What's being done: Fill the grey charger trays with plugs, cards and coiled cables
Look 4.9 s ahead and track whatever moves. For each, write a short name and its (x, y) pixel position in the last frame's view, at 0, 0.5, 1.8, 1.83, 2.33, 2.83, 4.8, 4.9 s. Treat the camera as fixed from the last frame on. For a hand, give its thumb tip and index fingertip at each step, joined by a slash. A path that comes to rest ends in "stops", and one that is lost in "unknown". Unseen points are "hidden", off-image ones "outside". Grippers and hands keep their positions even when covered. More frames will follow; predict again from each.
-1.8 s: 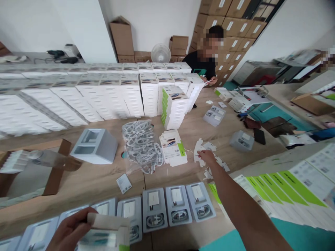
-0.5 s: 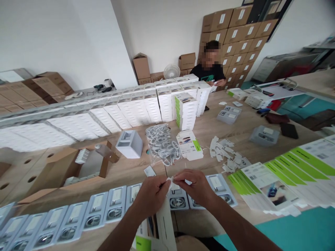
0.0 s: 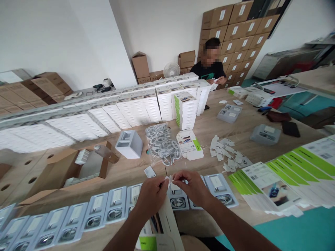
white and green charger box: (159, 227) (156, 212) (171, 190) (172, 189) (168, 197) (166, 186) (143, 209) (142, 202)
small white hang tab: (170, 181) (159, 170) (167, 167) (167, 167) (163, 169) (163, 171) hidden hidden
left hand: (168, 179)/(162, 191) (158, 169)/(159, 175) (163, 174)/(165, 170) (164, 174)/(166, 170) (158, 179)/(165, 171) (162, 180)/(164, 169) (133, 196)/(157, 187) (136, 193)/(155, 187)
right hand: (174, 181)/(175, 183) (207, 168)/(204, 167) (177, 171)/(174, 171) (176, 172)/(173, 172) (173, 176)/(167, 175) (173, 170)/(166, 155) (153, 187)/(156, 181) (155, 185)/(159, 175)

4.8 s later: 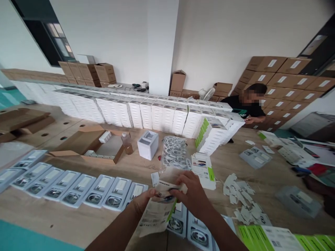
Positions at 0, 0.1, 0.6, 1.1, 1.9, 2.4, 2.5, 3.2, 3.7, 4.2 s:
white and green charger box: (160, 206) (160, 199) (171, 202) (178, 209) (167, 215) (166, 217) (164, 215) (165, 215) (165, 214) (173, 217)
left hand: (158, 189)/(175, 192) (160, 188)/(173, 192) (168, 178)/(167, 179) (166, 179)/(167, 171) (169, 184)/(173, 181) (170, 188)/(175, 183) (171, 190)/(175, 183) (169, 186)/(174, 178) (166, 182)/(170, 177) (166, 203)/(174, 196)
right hand: (173, 190)/(177, 187) (175, 189)/(180, 182) (182, 188)/(177, 189) (193, 194)/(192, 174) (189, 182)/(188, 183) (191, 182)/(192, 187) (191, 181)/(189, 182) (188, 190)/(185, 195) (192, 205)/(182, 187) (187, 199)/(183, 198)

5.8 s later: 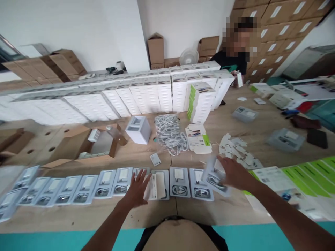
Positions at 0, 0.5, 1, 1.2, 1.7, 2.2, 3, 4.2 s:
white and green charger box: (154, 187) (165, 174) (168, 157) (176, 178) (171, 191) (161, 198) (159, 197) (212, 171)
grey tray with charger and cable: (216, 176) (179, 161) hidden hidden hidden hidden hidden hidden
left hand: (146, 202)/(151, 175) (163, 186)/(159, 161) (168, 170)/(146, 150) (160, 166)/(156, 151) (159, 174)/(163, 167) (157, 181)/(161, 169) (156, 171)/(159, 162) (197, 169)/(196, 155)
right hand: (225, 179)/(218, 157) (182, 166)/(190, 147) (174, 162)/(187, 144) (186, 163)/(190, 142) (184, 164)/(182, 155) (176, 169)/(175, 169) (182, 176)/(171, 168) (222, 194)/(224, 163)

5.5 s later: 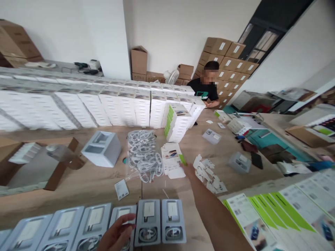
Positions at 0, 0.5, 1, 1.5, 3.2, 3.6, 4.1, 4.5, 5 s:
white and green charger box: (173, 160) (143, 218) outside outside (85, 245) (92, 239) (89, 248) outside outside
small white hang tab: hidden hidden hidden hidden hidden hidden (196, 170) (188, 183) (152, 202)
left hand: (130, 226)/(133, 218) (134, 193)/(138, 182) (139, 240)/(148, 224) outside/(143, 249) (74, 231)/(76, 213) (81, 225)/(80, 215) (75, 228)/(75, 214) unknown
right hand: (180, 162)/(184, 162) (162, 216)/(160, 211) (154, 218)/(151, 210) (153, 232)/(155, 225) (176, 218)/(174, 202) (176, 208)/(175, 198) (194, 174)/(196, 173) (186, 176)/(184, 179) (156, 204)/(156, 191)

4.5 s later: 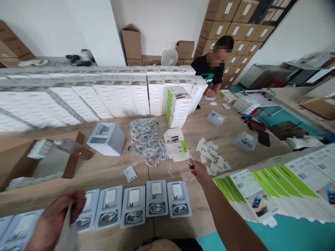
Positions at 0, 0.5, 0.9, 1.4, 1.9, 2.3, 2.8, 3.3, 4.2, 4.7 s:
white and green charger box: (110, 236) outside outside outside (115, 250) outside (132, 218) (146, 224) outside (132, 227)
small white hang tab: (191, 164) (153, 182) (144, 209) (149, 209) (149, 191) (156, 195) (141, 199) (138, 203) (130, 217) (136, 216)
right hand: (189, 158)/(187, 161) (157, 183)/(156, 172) (147, 213)/(138, 211) (154, 213)/(146, 222) (192, 171)/(191, 172) (170, 178)/(165, 171) (151, 202)/(150, 200) (167, 183)/(161, 181) (162, 211)/(141, 231) (159, 209)/(147, 204)

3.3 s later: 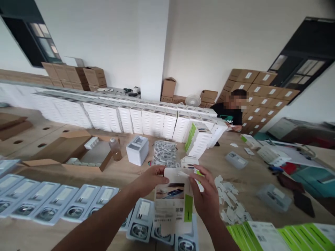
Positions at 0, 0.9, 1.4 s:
white and green charger box: (174, 201) (170, 200) (176, 183)
small white hang tab: (169, 188) (177, 177) (179, 178)
right hand: (191, 180)/(188, 176) (191, 184)/(183, 183) (191, 181)/(188, 170)

